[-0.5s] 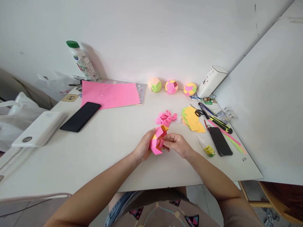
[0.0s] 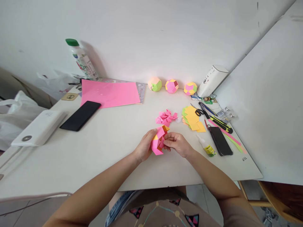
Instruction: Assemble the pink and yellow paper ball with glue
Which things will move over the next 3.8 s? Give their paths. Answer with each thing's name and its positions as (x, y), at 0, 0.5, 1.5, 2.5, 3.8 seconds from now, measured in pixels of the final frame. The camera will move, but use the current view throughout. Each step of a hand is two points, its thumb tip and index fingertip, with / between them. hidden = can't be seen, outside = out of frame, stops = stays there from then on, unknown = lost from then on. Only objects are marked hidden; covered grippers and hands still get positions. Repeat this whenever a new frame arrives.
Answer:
right hand: (163, 142)/(163, 140) (164, 141)/(165, 140) (163, 141)/(165, 141) (162, 142)/(164, 143) (158, 145)/(161, 147)

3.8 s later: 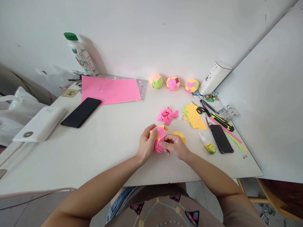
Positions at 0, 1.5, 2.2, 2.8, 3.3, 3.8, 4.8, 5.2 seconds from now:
pink and yellow unfinished paper ball: (159, 139) (170, 131) (162, 130) (156, 126) (158, 126) (152, 122) (155, 126) (155, 127)
small glue bottle with yellow-green label: (208, 145) (208, 145) (208, 145) (208, 145) (208, 138) (181, 119) (176, 126) (175, 126)
green paper piece: hidden hidden hidden hidden (193, 121) (162, 130) (162, 143) (162, 143)
yellow paper piece: hidden hidden hidden hidden hidden (161, 133) (156, 146) (156, 146)
left hand: (156, 127)/(156, 126) (160, 130)/(165, 143) (166, 137)/(168, 134) (158, 126)/(158, 126) (160, 127)/(160, 127) (153, 122)/(155, 122) (158, 126)/(159, 126) (159, 126)/(160, 127)
right hand: (160, 142)/(162, 145) (171, 131)/(172, 135) (166, 137)/(167, 139) (199, 135)/(201, 127) (207, 138)/(209, 133) (183, 123)/(182, 118) (171, 132)/(173, 119) (169, 132)/(171, 119)

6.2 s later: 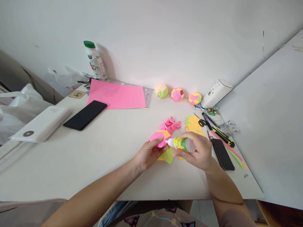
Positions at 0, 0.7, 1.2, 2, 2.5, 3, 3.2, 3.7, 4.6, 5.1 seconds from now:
small glue bottle with yellow-green label: (181, 144) (180, 146) (180, 147) (181, 147) (183, 148) (181, 150) (182, 148) (181, 148) (183, 149) (181, 152)
right hand: (172, 155)/(180, 139) (171, 156)/(180, 140) (170, 160)/(177, 141) (173, 159)/(180, 140) (175, 160)/(184, 141) (173, 162)/(180, 144) (174, 160)/(182, 142) (173, 160)/(182, 143) (174, 160)/(183, 143) (173, 164)/(182, 146)

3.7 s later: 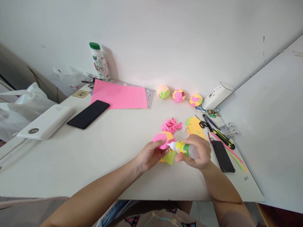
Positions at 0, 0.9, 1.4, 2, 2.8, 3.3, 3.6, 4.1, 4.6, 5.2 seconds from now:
right hand: (175, 159)/(184, 143) (176, 159)/(185, 143) (175, 163)/(184, 146) (179, 160)/(187, 142) (179, 160)/(188, 141) (179, 157)/(187, 139) (179, 156)/(187, 140) (177, 153)/(186, 140) (178, 158)/(185, 141) (177, 158)/(185, 141)

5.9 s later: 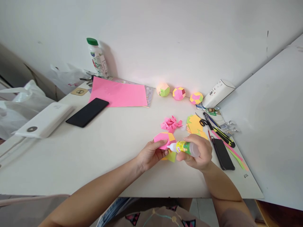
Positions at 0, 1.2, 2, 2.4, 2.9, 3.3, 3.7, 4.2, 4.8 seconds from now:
small glue bottle with yellow-green label: (184, 148) (184, 147) (185, 144) (188, 144) (186, 145) (189, 145) (188, 145) stops
right hand: (177, 158)/(184, 140) (179, 149)/(185, 140) (179, 144)/(186, 136) (183, 145)/(189, 136) (181, 147)/(187, 137) (184, 148)/(190, 137) (182, 147)/(189, 136) (180, 146)/(189, 136) (179, 147)/(187, 136)

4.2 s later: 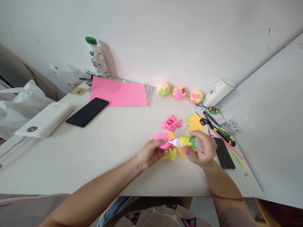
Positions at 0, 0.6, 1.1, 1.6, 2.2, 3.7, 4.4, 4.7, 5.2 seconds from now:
pink and yellow unfinished paper ball: (164, 139) (164, 139) (164, 139) (164, 140) (163, 139) (148, 121) (153, 124) (153, 124) (156, 126)
small glue bottle with yellow-green label: (187, 143) (187, 143) (187, 143) (186, 143) (184, 141) (201, 147) stops
yellow paper piece: (181, 153) (181, 153) (181, 153) (181, 153) (181, 153) (184, 150) (190, 154) (192, 156) (192, 156)
yellow paper piece: (165, 157) (165, 157) (165, 157) (165, 157) (165, 157) (162, 150) (182, 158) stops
folded pink paper unit: hidden hidden hidden hidden hidden hidden (170, 127) (172, 127) (166, 133)
left hand: (168, 139)/(169, 141) (168, 138)/(168, 141) (168, 138)/(168, 141) (167, 138)/(168, 141) (167, 138)/(169, 140) (147, 119)/(147, 119) (154, 124)/(154, 125) (154, 123)/(155, 124) (156, 126)/(156, 126)
right hand: (180, 144)/(189, 135) (179, 146)/(188, 135) (180, 145)/(189, 134) (179, 150)/(187, 135) (179, 145)/(185, 132) (162, 170)/(159, 151) (173, 131)/(170, 129) (173, 130)/(174, 132) (169, 135)/(168, 140)

